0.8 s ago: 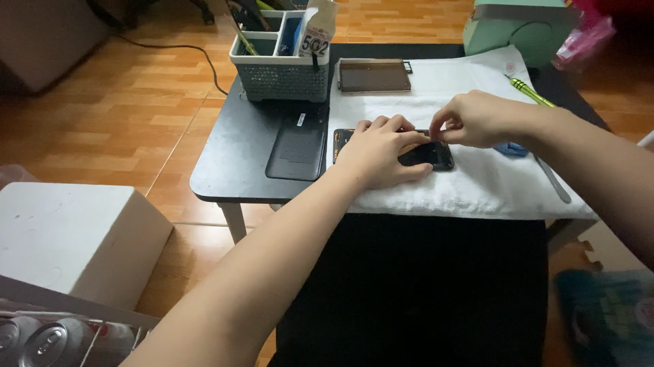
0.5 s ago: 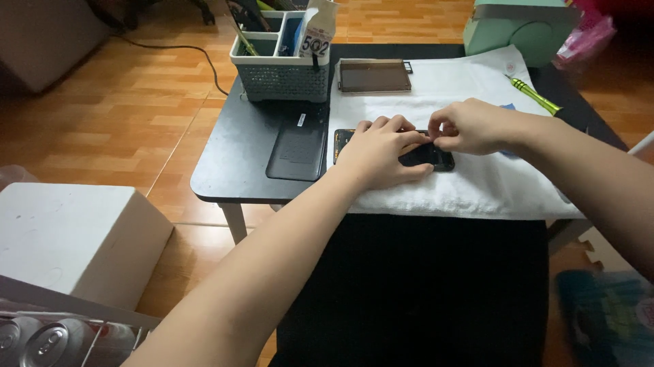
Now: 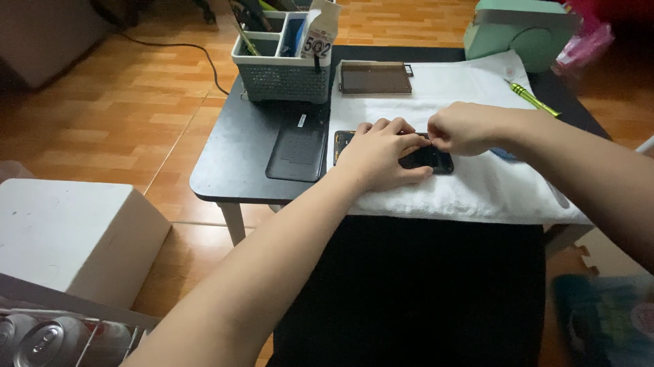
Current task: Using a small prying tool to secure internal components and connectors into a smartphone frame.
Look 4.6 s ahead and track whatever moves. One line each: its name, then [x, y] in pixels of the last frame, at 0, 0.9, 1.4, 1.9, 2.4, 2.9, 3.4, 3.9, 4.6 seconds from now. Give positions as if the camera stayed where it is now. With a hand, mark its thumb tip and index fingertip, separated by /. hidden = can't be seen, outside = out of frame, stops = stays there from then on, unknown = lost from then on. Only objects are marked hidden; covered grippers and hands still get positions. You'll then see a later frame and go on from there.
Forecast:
opened black smartphone: [393, 152] [395, 151] [394, 152] [394, 152] [394, 152] [392, 153] [391, 147] [385, 141] [384, 142]
left hand: [429, 172]/[423, 146] [430, 172]/[425, 146] [430, 173]/[425, 145] [429, 172]/[425, 145] [428, 173]/[423, 146] [429, 173]/[424, 145] [427, 163]/[420, 136] [418, 157]/[413, 121] [419, 142]/[406, 132]
right hand: [435, 144]/[440, 146] [444, 148]/[438, 142] [435, 147]/[436, 144] [445, 145]/[447, 147] [447, 136]/[440, 137] [453, 145]/[442, 139] [441, 119]/[440, 118] [412, 78]/[415, 86] [451, 93]/[427, 85]

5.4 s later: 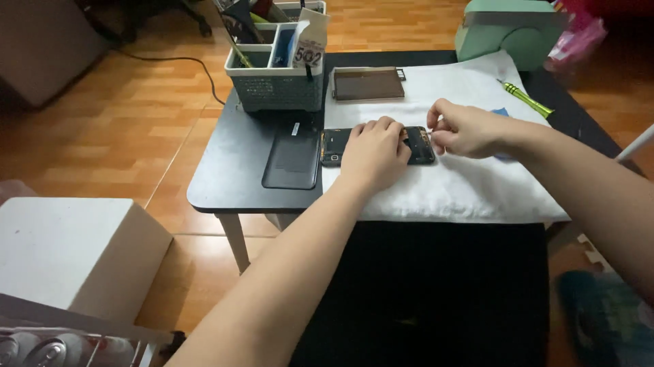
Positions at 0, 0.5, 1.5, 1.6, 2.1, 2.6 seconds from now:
right hand: [438, 138]/[435, 133] [413, 122]/[428, 128] [412, 120]/[429, 136] [412, 120]/[428, 137] [417, 127]/[414, 124] [422, 133]/[412, 131]

